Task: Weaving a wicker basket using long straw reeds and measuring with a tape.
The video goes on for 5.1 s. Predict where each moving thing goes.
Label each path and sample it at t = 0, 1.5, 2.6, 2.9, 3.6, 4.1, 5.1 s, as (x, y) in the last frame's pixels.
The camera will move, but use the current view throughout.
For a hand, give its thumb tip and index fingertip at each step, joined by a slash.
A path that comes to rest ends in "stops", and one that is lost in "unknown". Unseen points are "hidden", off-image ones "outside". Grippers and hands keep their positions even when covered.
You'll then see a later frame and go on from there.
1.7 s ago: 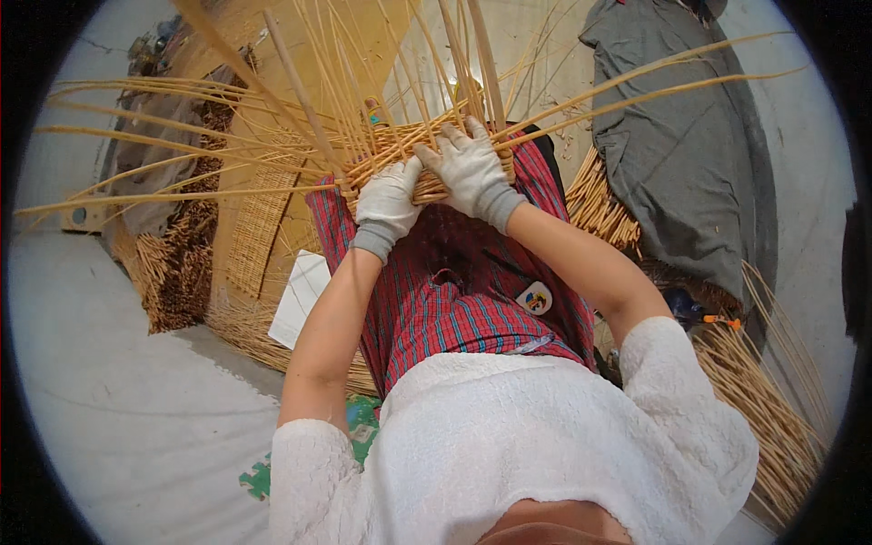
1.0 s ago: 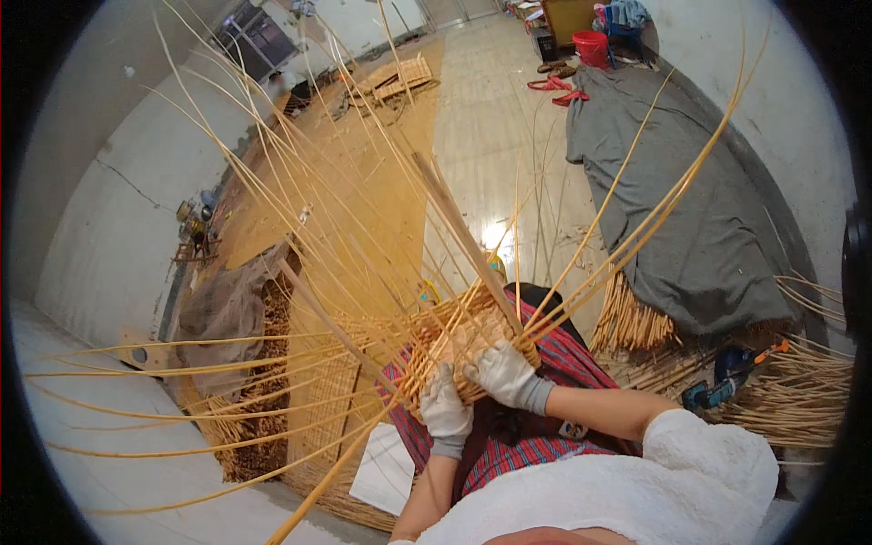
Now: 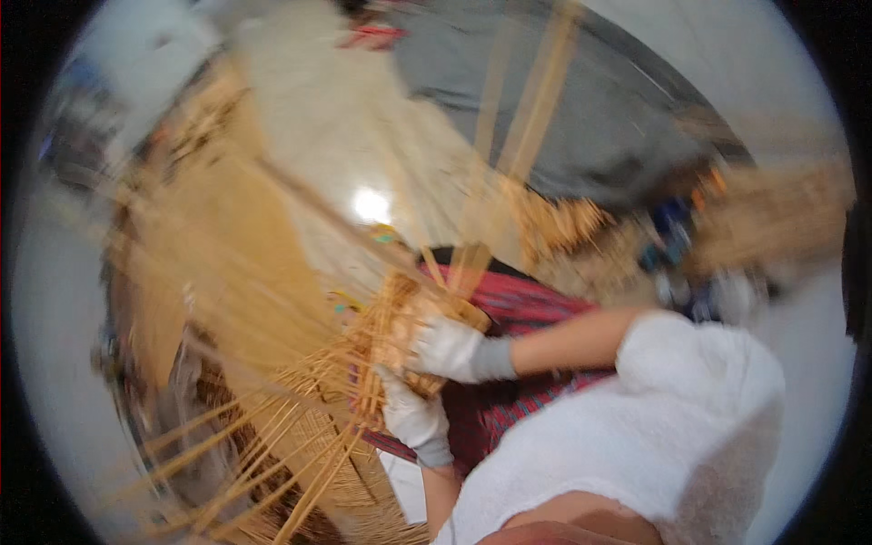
long single straw reed: hidden hidden (532, 208) (544, 241) (444, 362) (379, 363) (502, 331)
left hand: (428, 387)/(373, 369) (437, 382)/(399, 364) (476, 380)/(432, 361) (523, 394)/(512, 366) outside (386, 510)/(373, 511) (372, 472)/(353, 474)
right hand: (425, 366)/(420, 361) (523, 270)/(520, 267) (541, 334)/(549, 354) (514, 410)/(532, 437) outside outside (445, 383)/(449, 414)

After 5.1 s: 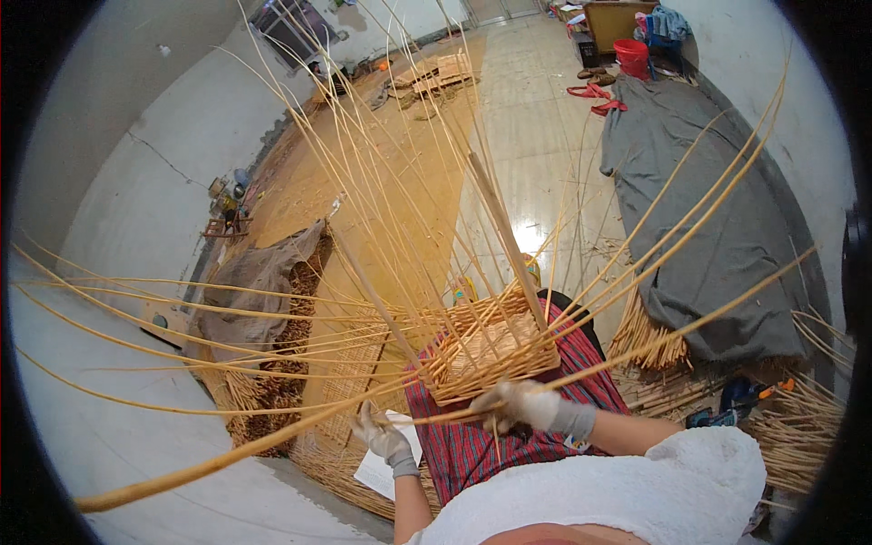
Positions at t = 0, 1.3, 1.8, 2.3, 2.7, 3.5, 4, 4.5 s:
partly woven wicker basket: (490, 347) (490, 347) (490, 347) (490, 347) (500, 344) (498, 344) (509, 337) (509, 341)
long single straw reed: (552, 386) (463, 485) (463, 483) (445, 485) (459, 497) (517, 426) (514, 416) (533, 436)
left hand: (379, 415)/(365, 405) (384, 407)/(390, 399) (391, 390)/(402, 393) (390, 393)/(398, 400) (405, 405)/(426, 402) (449, 379)/(428, 362) (459, 373)/(443, 356) (460, 373)/(445, 355)
right hand: (490, 383)/(473, 409) (417, 481)/(415, 486) (403, 467)/(408, 466) (394, 469)/(394, 467) (406, 482)/(417, 474) (523, 445)/(530, 452) (432, 440)/(433, 445) (455, 440)/(463, 426)

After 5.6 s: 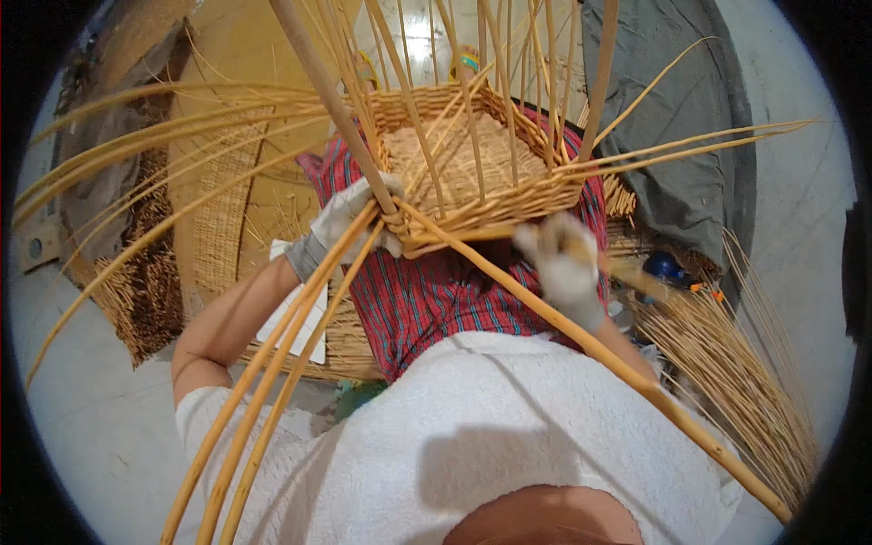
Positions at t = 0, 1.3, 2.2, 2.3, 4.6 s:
partly woven wicker basket: (470, 166) (459, 155) (442, 148) (444, 148) (433, 136)
long single straw reed: (561, 240) (563, 227) (540, 171) (548, 172) hidden
left hand: (394, 239)/(398, 194) (432, 211)/(388, 173) (412, 177)/(379, 165) (410, 177)/(377, 166) (448, 128)/(424, 137)
right hand: (511, 233)/(532, 243) (478, 226)/(466, 210) (493, 169)/(488, 163) (485, 175)/(483, 167) (489, 141)/(522, 109)

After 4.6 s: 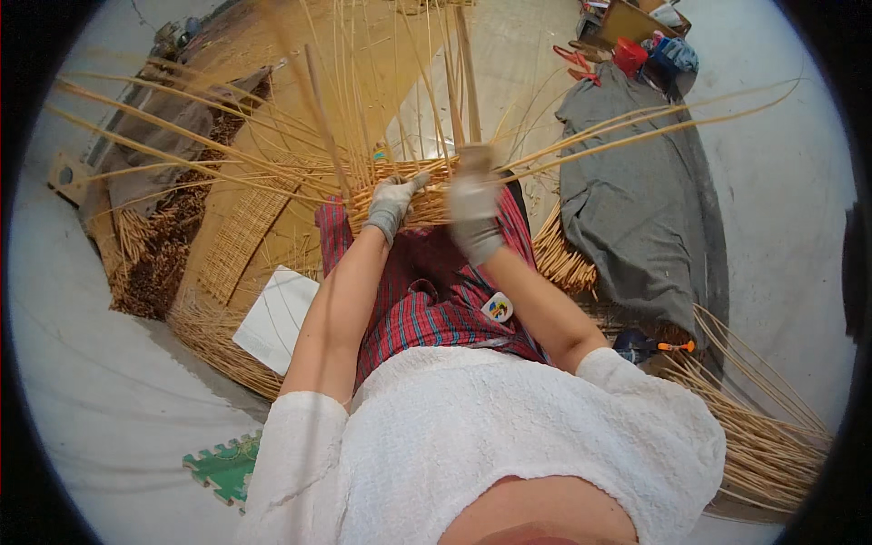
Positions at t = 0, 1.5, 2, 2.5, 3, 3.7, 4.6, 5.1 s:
partly woven wicker basket: (420, 193) (422, 190) (426, 188) (425, 123) (431, 154) (431, 146) (433, 146) (428, 140)
left hand: (426, 173)/(411, 186) (432, 224)/(437, 188) (334, 198)/(331, 185) (324, 98)/(350, 98) (343, 147)/(361, 143) (400, 146)/(396, 157) (405, 167)/(396, 143) (405, 172)/(394, 148)
right hand: (444, 166)/(464, 143) (459, 213)/(469, 180) (469, 201)/(486, 180) (472, 129)/(494, 116) (471, 159)/(491, 148) (442, 153)/(446, 122) (470, 167)/(462, 128) (468, 161)/(454, 124)

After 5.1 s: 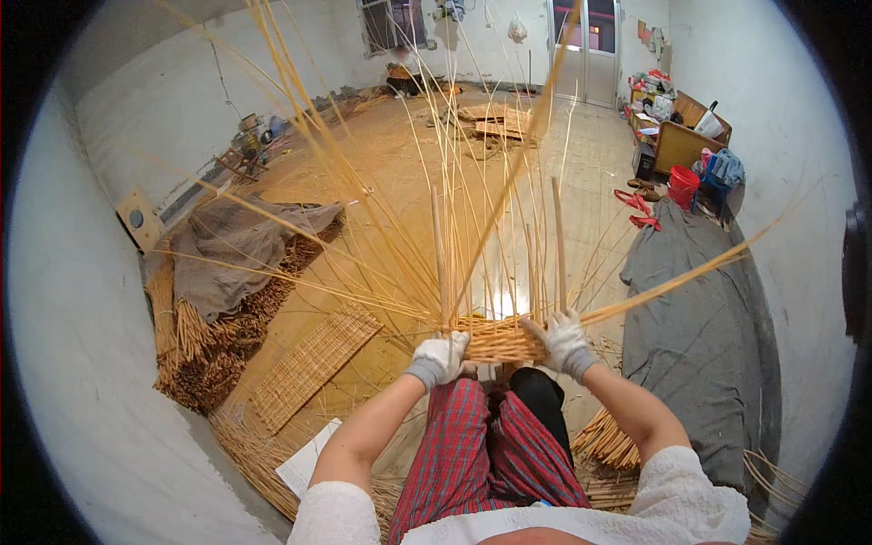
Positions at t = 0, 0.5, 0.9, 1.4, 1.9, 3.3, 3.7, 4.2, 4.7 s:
partly woven wicker basket: (499, 341) (488, 398) (499, 399) (506, 401) (498, 398) (498, 394) (497, 396) (501, 397) (497, 390)
white and blue tape measure: (546, 511) (546, 511) (546, 511) (546, 511) hidden (570, 361) (585, 299) (519, 254) (390, 338)
left hand: (473, 367)/(464, 338) (439, 441)/(434, 409) (444, 434)/(438, 401) (442, 435)/(445, 400) (428, 440)/(427, 419) (428, 375)/(432, 369) (403, 320)/(405, 293) (408, 242)/(403, 216) (416, 373)/(408, 346)
right hand: (536, 358)/(525, 319) (532, 410)/(508, 396) (521, 425)/(533, 381) (554, 321)/(549, 336) (532, 486)/(527, 459) (559, 336)/(559, 341) (566, 275)/(571, 272) (494, 228)/(502, 226) (388, 302)/(395, 303)

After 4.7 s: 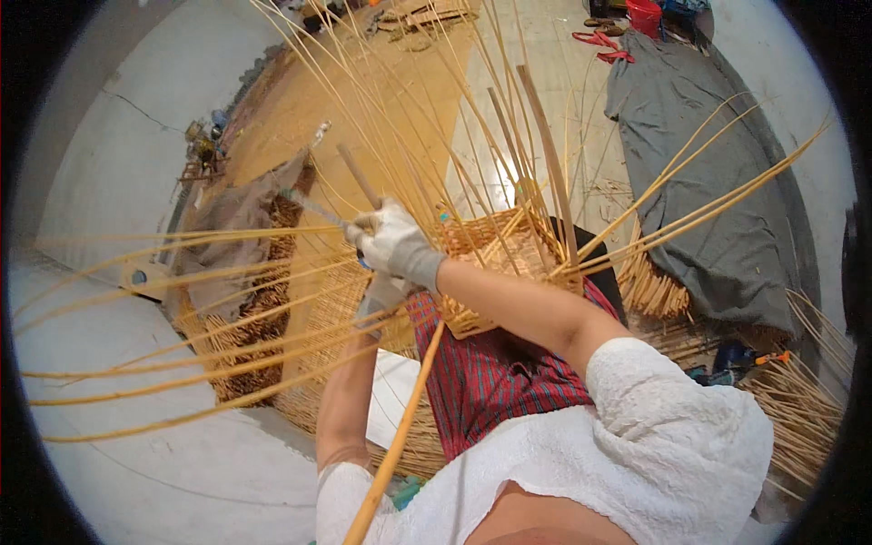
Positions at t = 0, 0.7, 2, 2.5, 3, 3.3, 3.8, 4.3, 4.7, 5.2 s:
partly woven wicker basket: (507, 266) (499, 274) (504, 273) (504, 273) (504, 273) (504, 273) (481, 279) (482, 280) (487, 281) (503, 267)
white and blue tape measure: (364, 255) (380, 257) (565, 71) (560, 73) (576, 112) (591, 228) (583, 382) stops
left hand: (420, 276)/(405, 253) (421, 276)/(420, 259) (341, 148)/(346, 135) (346, 143)/(351, 132) (329, 150)/(331, 134) (402, 315)/(402, 314) (562, 287)/(539, 225) (560, 291)/(547, 228) (556, 295)/(540, 221) (441, 258)/(460, 257)
right hand: (352, 221)/(364, 217) (356, 230)/(357, 239) (553, 71)/(521, 63) (567, 70)/(521, 62) (572, 104)/(532, 65) (563, 374)/(549, 357) (619, 175)/(608, 158) (632, 223)/(630, 210) (652, 227)/(652, 214) (536, 193)/(555, 170)

